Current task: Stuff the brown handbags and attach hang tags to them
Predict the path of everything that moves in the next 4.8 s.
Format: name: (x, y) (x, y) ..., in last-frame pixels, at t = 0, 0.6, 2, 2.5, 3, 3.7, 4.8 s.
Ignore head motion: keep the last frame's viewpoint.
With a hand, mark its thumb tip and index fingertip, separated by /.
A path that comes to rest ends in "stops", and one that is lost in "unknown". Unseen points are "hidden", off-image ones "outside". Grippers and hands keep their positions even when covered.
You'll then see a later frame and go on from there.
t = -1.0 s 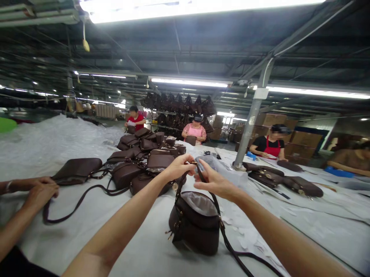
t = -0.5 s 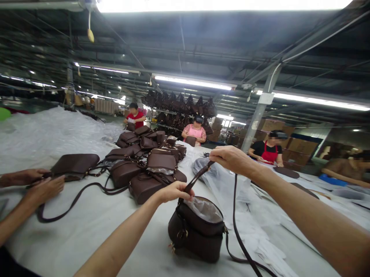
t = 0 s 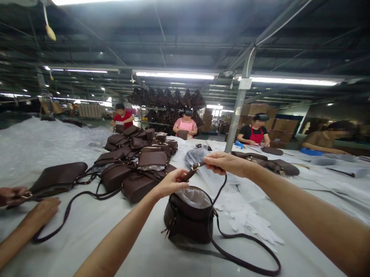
brown handbag with long strap: (190, 216) (186, 217) (180, 215) (182, 216) stops
left hand: (190, 187)/(190, 179) (166, 152)/(171, 162) (185, 171)/(185, 176) (167, 165)/(164, 173) (180, 168)/(181, 173) (190, 171)/(188, 175) (181, 168)/(179, 175)
right hand: (200, 160)/(208, 169) (199, 173)/(201, 182) (186, 171)/(195, 176) (201, 177)/(202, 180) (187, 182)/(180, 177) (191, 171)/(193, 174) (187, 180)/(186, 183)

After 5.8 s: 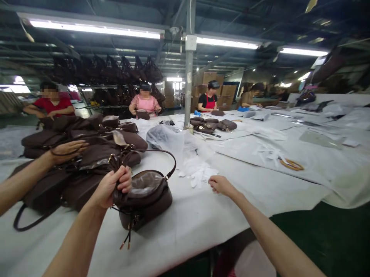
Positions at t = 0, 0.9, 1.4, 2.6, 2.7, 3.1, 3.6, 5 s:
brown handbag with long strap: (146, 200) (147, 201) (144, 202) (132, 214) (131, 214) (131, 215) (130, 217) (129, 213)
white paper wrapping strip: hidden (192, 199) (181, 203) hidden hidden (124, 164) (123, 172) (127, 163)
left hand: (128, 168)/(126, 174) (129, 174)/(126, 178) (128, 173)/(125, 175) (128, 176)/(127, 156) (129, 176)/(125, 154) (133, 179)/(124, 154) (122, 168)/(130, 164) (128, 166)/(134, 174)
right hand: (211, 182)/(208, 185) (200, 208)/(201, 215) (189, 207)/(189, 203) (128, 175)/(126, 176) (122, 176)/(121, 176) (121, 163)/(126, 164) (117, 166)/(125, 170) (119, 166)/(130, 163)

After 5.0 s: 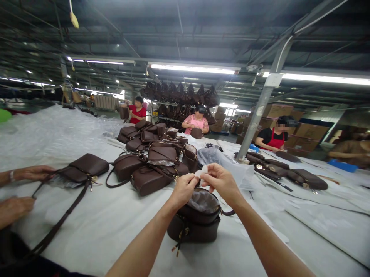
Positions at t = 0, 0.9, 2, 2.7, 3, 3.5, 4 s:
white paper wrapping strip: (201, 174) (203, 177) (200, 173) (203, 164) (202, 178) (201, 168) (201, 169)
left hand: (200, 177)/(200, 186) (199, 180)/(198, 188) (197, 179)/(199, 186) (210, 185)/(205, 186) (212, 187)/(202, 194) (208, 189)/(206, 183) (215, 214)/(211, 209)
right hand: (200, 174)/(204, 175) (202, 178)/(205, 182) (205, 162)/(203, 166) (200, 164)/(193, 156) (199, 167)/(190, 162) (205, 184)/(202, 175) (209, 187)/(204, 187)

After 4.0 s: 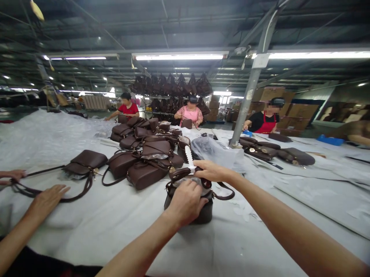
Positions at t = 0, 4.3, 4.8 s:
brown handbag with long strap: (191, 202) (196, 210) (194, 212)
left hand: (204, 198)/(201, 195) (192, 194)/(188, 187) (182, 192)/(189, 189)

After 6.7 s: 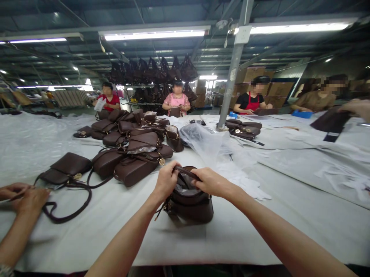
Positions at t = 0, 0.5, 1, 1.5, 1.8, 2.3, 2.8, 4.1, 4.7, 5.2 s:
brown handbag with long strap: (191, 199) (189, 200) (190, 195) (187, 194) (188, 192) (188, 194) (193, 203) (199, 210) (208, 212) (236, 219)
left hand: (176, 171)/(181, 170) (183, 178)/(182, 174) (176, 175)/(179, 177) (167, 174)/(173, 173) (171, 174)/(176, 166) (201, 198)/(207, 192) (201, 200)/(204, 200) (192, 181)/(194, 183) (208, 187)/(209, 188) (220, 193)/(218, 199)
right hand: (194, 182)/(189, 183) (185, 179)/(181, 176) (189, 188)/(194, 191) (192, 184)/(197, 185) (198, 171)/(195, 167) (209, 195)/(203, 184) (213, 195)/(210, 191) (208, 206)/(211, 199) (216, 200)/(217, 197) (247, 208)/(248, 206)

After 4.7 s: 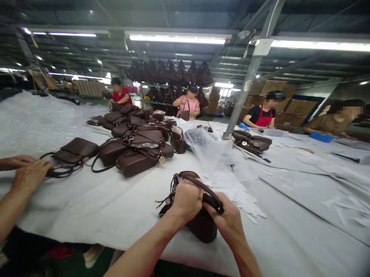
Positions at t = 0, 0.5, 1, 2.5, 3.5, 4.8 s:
brown handbag with long strap: (197, 213) (222, 225) (217, 213) (226, 212) (218, 214) (214, 217)
left hand: (201, 189)/(202, 191) (210, 196)/(208, 202) (198, 210)/(204, 198) (216, 222)/(221, 222) (211, 211)/(210, 213) (206, 211)/(212, 212)
right hand: (206, 203)/(208, 201) (236, 218)/(238, 216) (243, 206)/(245, 207) (224, 210)/(225, 195) (233, 221)/(232, 217) (217, 202)/(222, 216)

